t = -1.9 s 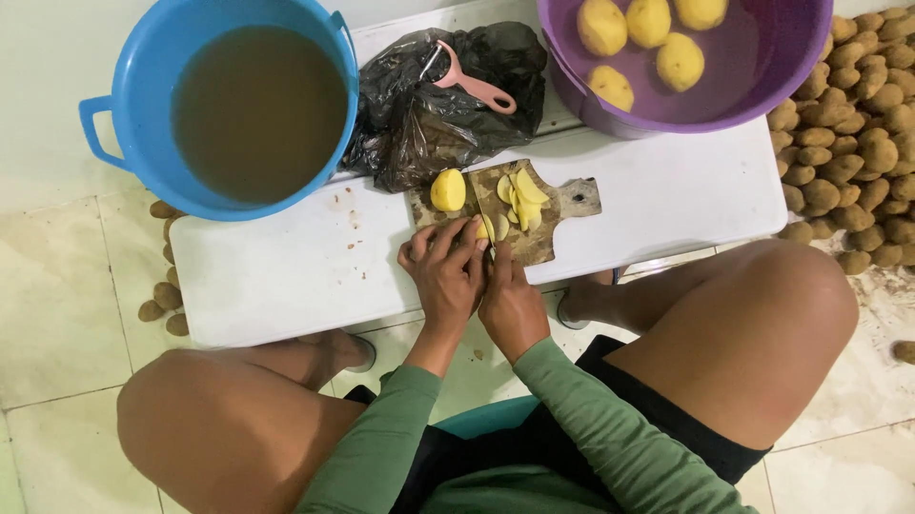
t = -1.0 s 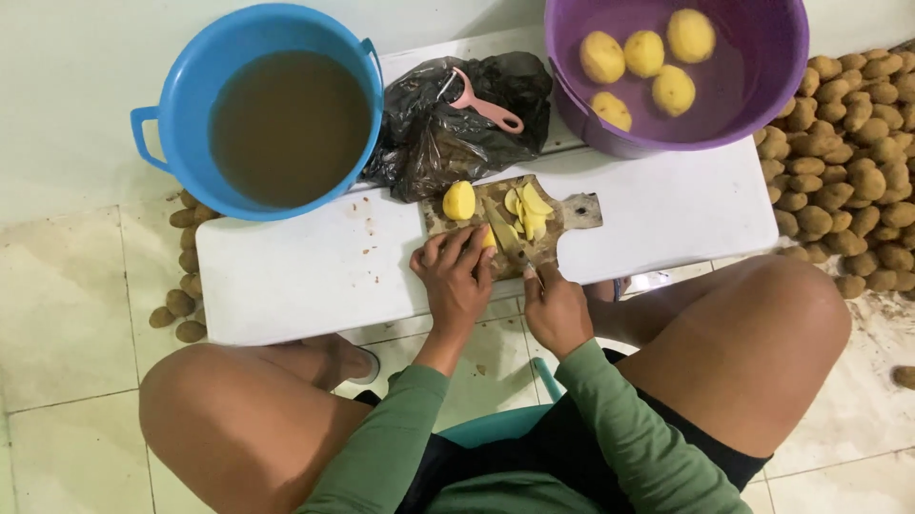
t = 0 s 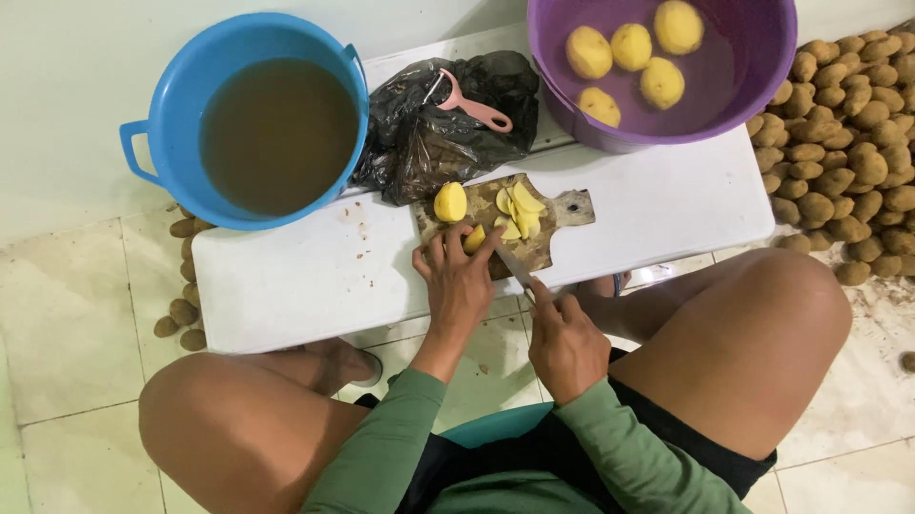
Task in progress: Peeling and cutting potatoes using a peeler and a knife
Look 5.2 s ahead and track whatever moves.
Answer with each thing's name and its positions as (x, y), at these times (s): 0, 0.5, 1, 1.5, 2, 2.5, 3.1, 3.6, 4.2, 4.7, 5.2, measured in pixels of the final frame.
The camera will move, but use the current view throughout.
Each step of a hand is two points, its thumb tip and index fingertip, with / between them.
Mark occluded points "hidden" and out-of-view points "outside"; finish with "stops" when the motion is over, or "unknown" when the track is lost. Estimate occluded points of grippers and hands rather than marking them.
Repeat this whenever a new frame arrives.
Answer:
small kitchen knife: (515, 267) (507, 257) (498, 249) (496, 249) (495, 249) (491, 248) (488, 244) (501, 251) (498, 258) (511, 253) (496, 256)
left hand: (482, 257)/(499, 231) (490, 247)/(479, 227) (487, 247)/(478, 228) (486, 247)/(478, 227) (485, 245)/(477, 232) (483, 245)/(478, 229) (486, 246)/(481, 227) (487, 247)/(482, 224) (480, 249)/(487, 215) (487, 248)/(480, 226) (483, 249)/(478, 233)
right hand: (539, 309)/(536, 280) (519, 297)/(527, 270) (510, 293)/(515, 264) (506, 293)/(510, 265) (503, 295)/(511, 263) (500, 293)/(508, 258) (497, 288)/(508, 247) (511, 290)/(519, 260) (507, 289)/(508, 243) (517, 285)/(520, 253) (504, 295)/(506, 272)

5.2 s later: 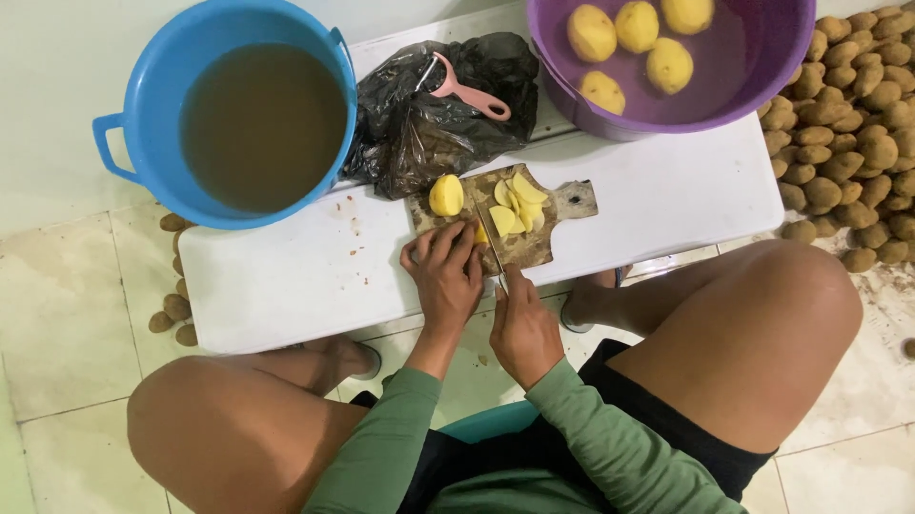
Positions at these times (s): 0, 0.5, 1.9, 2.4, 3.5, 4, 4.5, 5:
small kitchen knife: (493, 251) (492, 255) (491, 249) (490, 251) (489, 231) (498, 241) (531, 259) (493, 244)
left hand: (480, 245)/(474, 228) (479, 243)/(472, 223) (479, 242)/(475, 227) (478, 241)/(473, 225) (474, 249)/(495, 227) (473, 254)/(493, 229) (477, 242)/(472, 210) (487, 243)/(477, 229)
right hand: (502, 292)/(504, 268) (498, 292)/(504, 270) (497, 288)/(503, 266) (491, 288)/(501, 264) (514, 282)/(508, 254) (522, 290)/(514, 262) (537, 284)/(540, 252) (510, 292)/(508, 250)

